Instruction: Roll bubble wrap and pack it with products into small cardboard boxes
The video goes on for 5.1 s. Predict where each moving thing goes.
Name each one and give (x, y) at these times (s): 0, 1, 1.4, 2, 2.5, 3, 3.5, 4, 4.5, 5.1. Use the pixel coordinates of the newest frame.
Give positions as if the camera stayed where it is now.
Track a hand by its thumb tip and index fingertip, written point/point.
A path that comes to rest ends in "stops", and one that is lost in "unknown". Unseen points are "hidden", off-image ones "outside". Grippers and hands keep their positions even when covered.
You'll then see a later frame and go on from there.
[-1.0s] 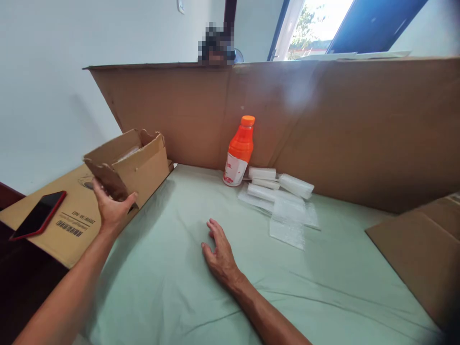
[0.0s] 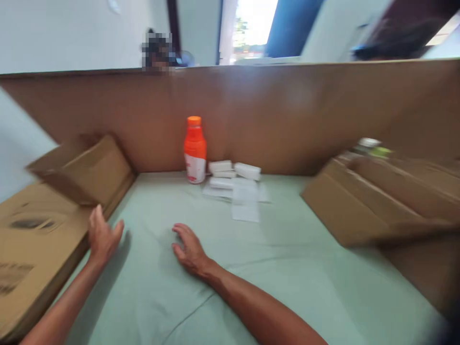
small cardboard box with red snack packets: (349, 199) (360, 214) (312, 309) (252, 277) (193, 220) (191, 221) (194, 220) (201, 221) (213, 230) (213, 230)
long bubble wrap strip: (245, 201) (245, 201) (245, 201) (245, 201) (245, 201) (248, 199) (283, 217) (290, 278) (283, 279) (280, 295)
left hand: (124, 218)/(102, 203) (234, 326)/(237, 299) outside/(238, 286) (224, 311)/(213, 294) (191, 249)/(173, 238) (191, 249)/(176, 244) (191, 249)/(174, 237) (193, 250)/(176, 234) (197, 301)/(181, 267) outside/(269, 322)
right hand: (172, 247)/(168, 230) (381, 227)/(380, 229) outside (312, 335)/(303, 308) (254, 256)/(246, 233) (256, 193)/(254, 194) (296, 208)/(293, 208) (317, 304)/(306, 294) outside outside

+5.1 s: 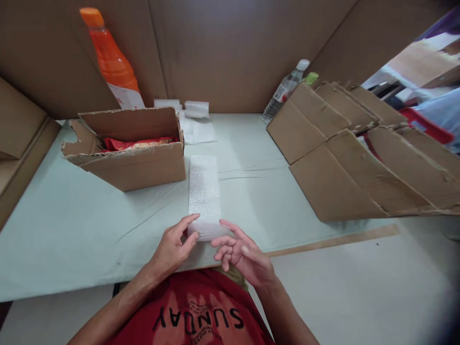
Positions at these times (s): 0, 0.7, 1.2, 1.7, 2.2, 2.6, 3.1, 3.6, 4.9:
long bubble wrap strip: (204, 196) (203, 197) (205, 204) (201, 210) (198, 221) (195, 216) (199, 226) (189, 232) (212, 146)
left hand: (194, 231)/(198, 215) (193, 236)/(195, 217) (192, 227)/(194, 213) (192, 233)/(195, 217) (186, 243)/(192, 224) (185, 228)/(186, 212) (180, 234)/(170, 217) (190, 240)/(191, 230) (100, 165)/(86, 134)
right hand: (239, 245)/(220, 223) (213, 234)/(203, 228) (214, 241)/(208, 233) (216, 238)/(212, 226) (210, 239)/(206, 229) (206, 237)/(198, 225) (205, 233)/(202, 227) (200, 242)/(197, 238) (211, 158)/(214, 148)

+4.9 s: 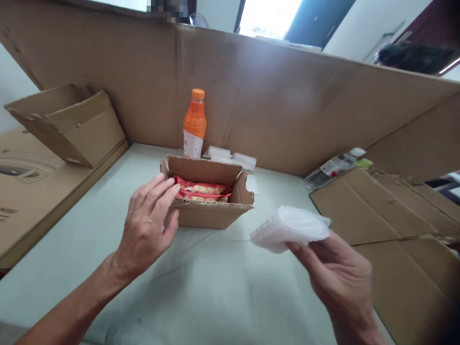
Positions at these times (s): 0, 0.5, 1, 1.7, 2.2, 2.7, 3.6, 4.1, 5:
small cardboard box with red snack packets: (205, 195) (200, 195) (200, 191) (232, 219) (204, 216) outside hidden hidden hidden
long bubble wrap strip: (291, 228) (206, 203) (209, 201) (241, 231) (241, 231) hidden hidden hidden hidden
left hand: (173, 210)/(183, 188) (171, 218)/(183, 208) (167, 217)/(161, 190) (189, 261)/(185, 232) (173, 259)/(141, 215) outside unknown
right hand: (287, 240)/(287, 227) (216, 197)/(219, 202) (230, 192)/(224, 192) (250, 233)/(253, 223) (223, 235)/(227, 223) (146, 224)/(141, 205) (149, 232)/(142, 225) (208, 251)/(215, 232) (315, 297)/(322, 280)

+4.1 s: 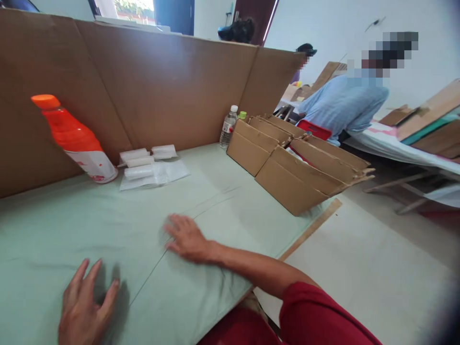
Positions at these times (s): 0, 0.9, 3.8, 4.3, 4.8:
small cardboard box with white and blue packets: (295, 182) (295, 182) hidden (222, 219) (188, 227)
left hand: (112, 279)/(103, 257) (223, 278)/(216, 251) (248, 299)/(249, 266) (173, 290)/(157, 265) (152, 292)/(126, 267)
right hand: (164, 248)/(164, 227) (250, 219)/(251, 205) unknown

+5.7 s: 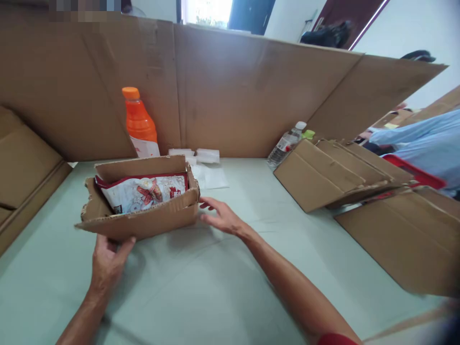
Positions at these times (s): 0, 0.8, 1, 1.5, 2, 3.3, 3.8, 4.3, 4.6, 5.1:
short bubble wrap strip: (213, 177) (216, 184) (226, 196) (233, 239) (228, 244) (217, 253) (213, 252) (217, 253) (216, 257) (220, 274)
left hand: (136, 234)/(119, 225) (135, 233)/(119, 226) (135, 235)/(119, 227) (127, 266)/(89, 244) (210, 293)/(224, 263) outside unknown
right hand: (199, 213)/(195, 199) (241, 177)/(237, 179) (248, 204)/(253, 207) (237, 278)/(243, 264) (242, 305)/(239, 284) (230, 296)/(224, 285) (226, 293)/(220, 283) (231, 291)/(221, 285) (234, 296)/(221, 293) (239, 303)/(231, 293)

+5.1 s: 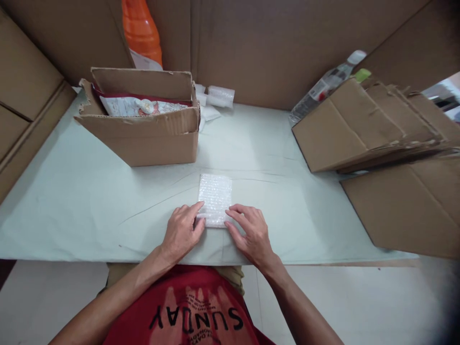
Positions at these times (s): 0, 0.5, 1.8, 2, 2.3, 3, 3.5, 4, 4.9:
small cardboard box with white and blue packets: (145, 118) (145, 118) (145, 118) (145, 118) (144, 107) (159, 119) (164, 135) (56, 88) (50, 76)
short bubble wrap strip: (215, 200) (214, 208) (210, 155) (162, 50) (147, 121) (151, 126) (151, 126) hidden hidden
left hand: (201, 216)/(204, 204) (197, 223)/(204, 210) (122, 147)/(100, 104) (112, 132)/(107, 95) (115, 141)/(114, 113) (125, 148)/(109, 127) (146, 190)/(125, 164) (94, 141)/(66, 122) (82, 125)/(62, 112)
right hand: (226, 220)/(221, 213) (224, 223)/(217, 216) (224, 158)/(225, 160) (181, 69)/(184, 77) (155, 111)/(159, 118) (209, 132)/(210, 122) (195, 141)/(197, 129) unknown

